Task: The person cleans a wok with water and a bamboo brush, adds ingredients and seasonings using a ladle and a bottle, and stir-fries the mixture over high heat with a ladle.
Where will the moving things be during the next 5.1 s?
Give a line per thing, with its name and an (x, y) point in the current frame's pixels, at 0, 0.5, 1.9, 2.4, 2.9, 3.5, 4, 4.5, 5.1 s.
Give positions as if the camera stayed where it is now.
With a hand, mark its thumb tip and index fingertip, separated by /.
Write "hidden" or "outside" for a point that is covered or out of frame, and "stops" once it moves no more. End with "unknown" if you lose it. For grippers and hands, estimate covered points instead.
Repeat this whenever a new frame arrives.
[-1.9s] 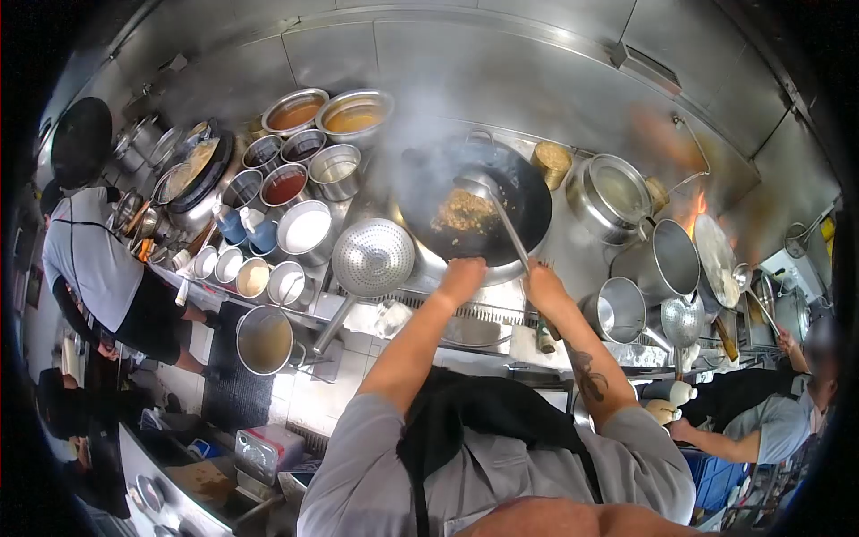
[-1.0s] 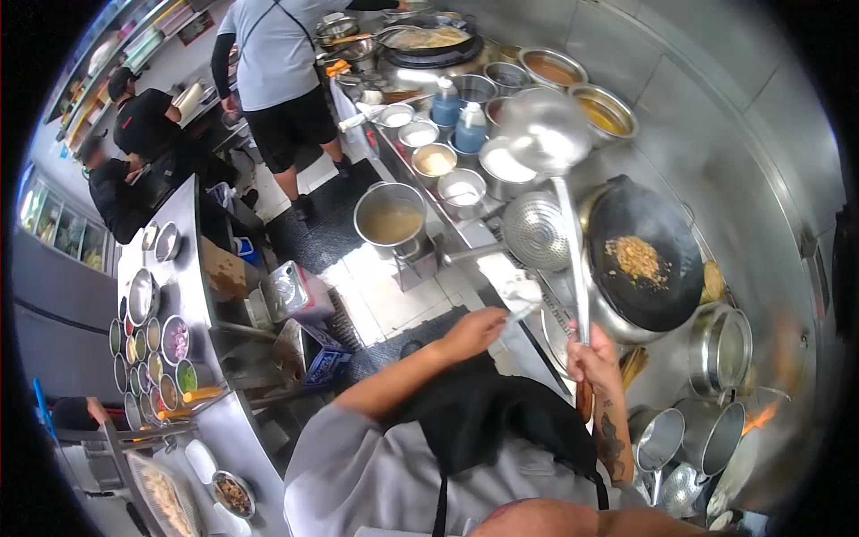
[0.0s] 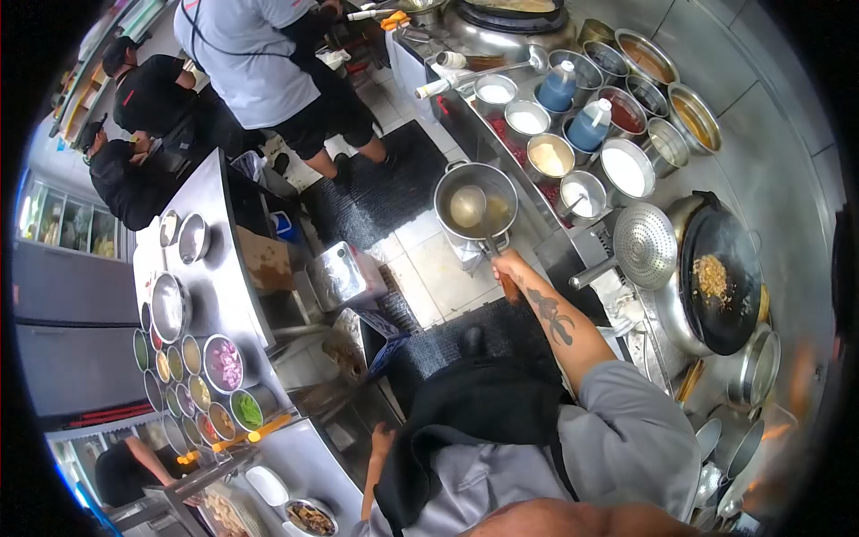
long steel ladle with wooden handle: (485, 235) (509, 234) (548, 237) (686, 314) (741, 334) (739, 337) (739, 330) (740, 338) (744, 328)
left hand: (392, 426)/(382, 415) (395, 397)/(387, 384) (407, 370)/(406, 359) (475, 349)/(474, 349) (608, 405)/(608, 400) (636, 425)/(643, 420) (637, 444)/(641, 438) (708, 346)/(706, 346) (707, 347)/(703, 344)
right hand: (490, 259)/(492, 262) (525, 272)/(524, 273) (579, 304)/(569, 298) (708, 382)/(689, 370) (725, 380)/(724, 372) (718, 394)/(722, 381) (717, 382)/(720, 376) (727, 372)/(726, 371) (723, 363)/(722, 363)

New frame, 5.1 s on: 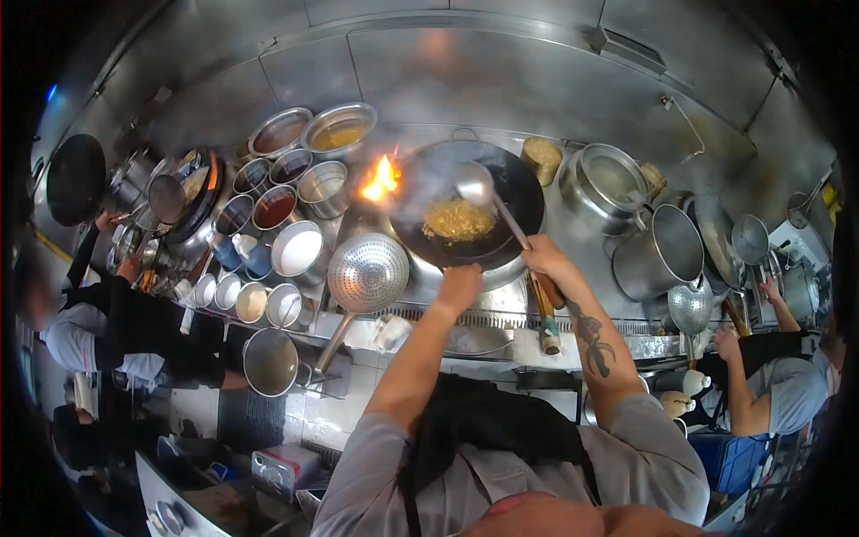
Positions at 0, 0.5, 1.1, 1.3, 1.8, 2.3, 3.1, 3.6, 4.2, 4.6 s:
long steel ladle with wooden handle: (503, 212) (485, 241) (515, 208) (522, 221) (518, 205) (455, 168) (460, 157) (385, 167) (352, 150) (299, 162)
small metal seasoning spoon: (285, 311) (285, 311) (285, 311) (285, 311) (285, 311) (285, 313) (217, 301) (225, 289) (230, 290) (232, 293)
left hand: (480, 277)/(475, 279) (482, 278)/(477, 278) (484, 279)/(480, 278) (481, 275)/(479, 275) (391, 313)/(385, 296) (272, 328)/(268, 322) (201, 314)/(201, 312) (202, 291)/(203, 291) (210, 288)/(210, 290) (205, 294)/(207, 298)
right hand: (520, 259)/(524, 258) (544, 293)/(540, 280) (544, 275)/(546, 258) (541, 301)/(548, 281) (533, 301)/(539, 283) (461, 274)/(470, 256) (468, 276)/(477, 257) (396, 283)/(406, 265) (364, 277)/(375, 256) (321, 283)/(331, 263)

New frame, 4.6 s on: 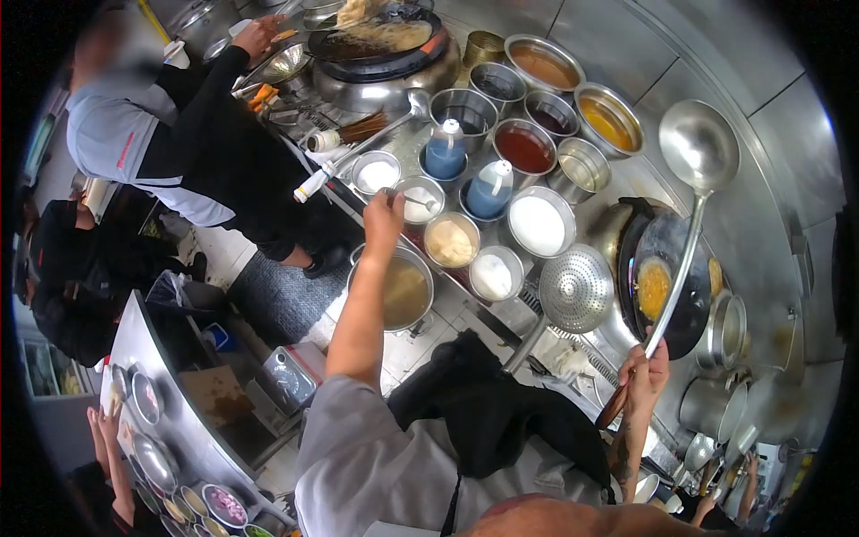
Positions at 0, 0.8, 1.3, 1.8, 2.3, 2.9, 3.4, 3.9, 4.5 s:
long steel ladle with wooden handle: (695, 222) (493, 234) (547, 213) (603, 239) (603, 251) (569, 299) (610, 298) (604, 294) (592, 321)
small metal seasoning spoon: (415, 201) (341, 202) (413, 232) (454, 236) (452, 234) (437, 216) (493, 271) (495, 271) (471, 239)
left hand: (401, 194)/(396, 198) (341, 194)/(343, 199) (423, 228)/(418, 228) (457, 226)/(450, 231) (450, 229)/(444, 234) (445, 223)/(439, 225) (505, 273)/(500, 271) (493, 267)/(487, 270) (478, 245)/(470, 248)
right hand: (639, 347)/(649, 329) (533, 350)/(527, 337) (587, 351)/(573, 319) (615, 367)/(608, 338) (618, 379)/(612, 348) (593, 398)/(586, 379) (618, 400)/(613, 375) (618, 401)/(611, 378) (610, 413)/(602, 394)

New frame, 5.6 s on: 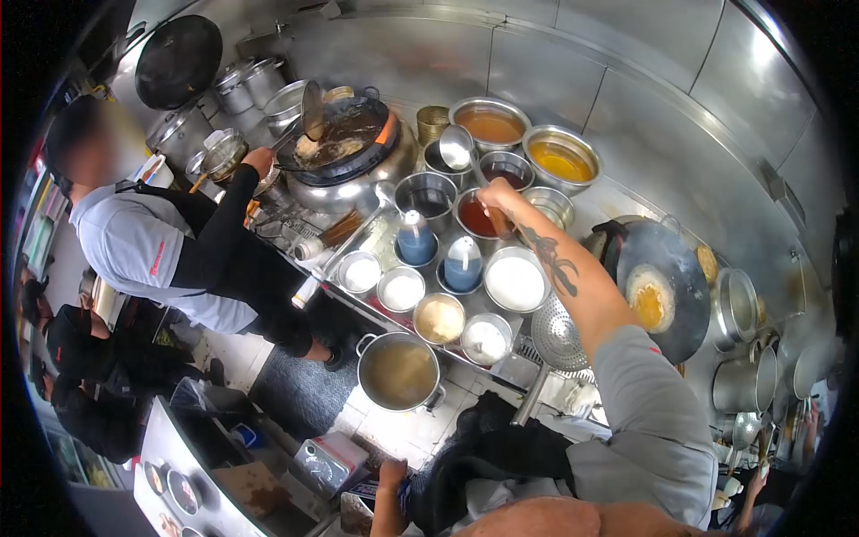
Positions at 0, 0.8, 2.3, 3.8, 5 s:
long steel ladle with wooden handle: (476, 172) (471, 166) (691, 340) (695, 346) (694, 316)
left hand: (410, 464)/(400, 465) (402, 477)/(407, 485) (548, 459)/(540, 465) (667, 373)/(661, 372) (672, 372)/(665, 371)
right hand: (479, 195)/(484, 203) (481, 187)/(484, 191) (692, 390)/(693, 372) (694, 383)/(692, 382) (692, 360)/(695, 349)

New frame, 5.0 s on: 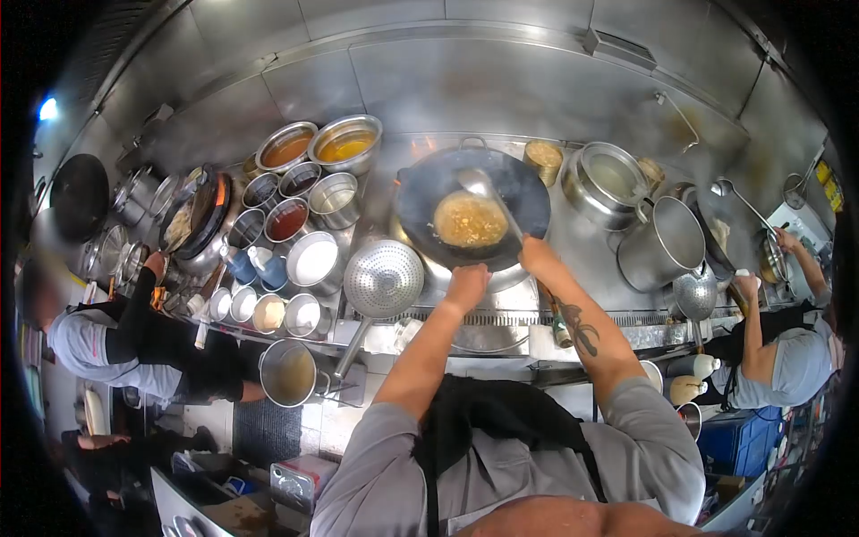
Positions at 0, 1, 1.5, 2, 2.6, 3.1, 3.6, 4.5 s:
long steel ladle with wooden handle: (502, 208) (484, 170) (260, 217) (252, 232) (240, 218) (241, 215) (260, 218) (247, 215)
left hand: (491, 274)/(483, 276) (484, 281)/(482, 268) (316, 368)/(314, 363) (295, 414)/(290, 410) (268, 287)/(237, 274) (281, 271)/(249, 258) (278, 268)/(257, 258) (274, 270)/(252, 258)
right hand: (526, 252)/(527, 240) (511, 248)/(507, 235) (290, 240)/(292, 241) (271, 247)/(275, 247) (261, 231)/(263, 232) (265, 231)/(265, 233) (279, 238)/(280, 240) (268, 236)/(269, 237)

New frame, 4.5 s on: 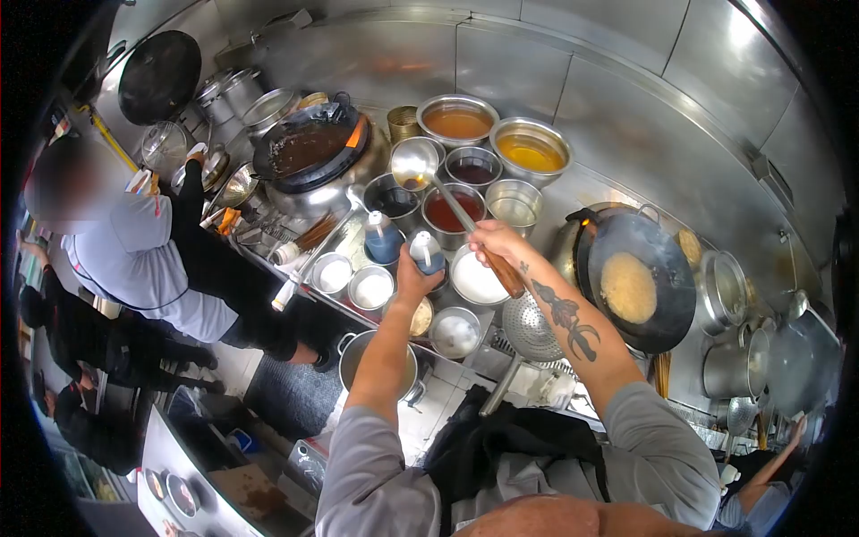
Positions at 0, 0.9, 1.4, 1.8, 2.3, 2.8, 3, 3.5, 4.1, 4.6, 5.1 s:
long steel ladle with wooden handle: (448, 196) (659, 284) (694, 320) (699, 334) (687, 320) (665, 314) (646, 316) (658, 323) (656, 315) (655, 323) (669, 303)
squeeze bottle of dark sauce: (427, 255) (459, 235) (621, 259) (618, 280) (625, 295) (478, 246) (441, 248) (431, 254) (424, 258) stops
squeeze bottle of dark sauce: (383, 239) (383, 239) (383, 239) (383, 239) (383, 239) (383, 239) (383, 239) (383, 239) (380, 234) (383, 231) (369, 223)
left hand: (443, 270)/(417, 244) (480, 241)/(434, 203) (614, 283)/(625, 240) (616, 296)/(634, 263) (640, 297)/(628, 260) (499, 247)/(465, 214) (461, 242)/(424, 215) (446, 258)/(419, 234) (403, 248)/(353, 234) (405, 235)/(372, 223) (374, 208)/(338, 195)
right hand: (470, 237)/(471, 238) (654, 346)/(650, 337) (677, 381)/(679, 363) (688, 401)/(685, 384) (677, 371)/(676, 362) (658, 359)/(656, 355) (652, 366)/(647, 361) (657, 369)/(657, 365) (649, 355)/(649, 360) (646, 363)/(648, 362) (656, 345)/(660, 344)

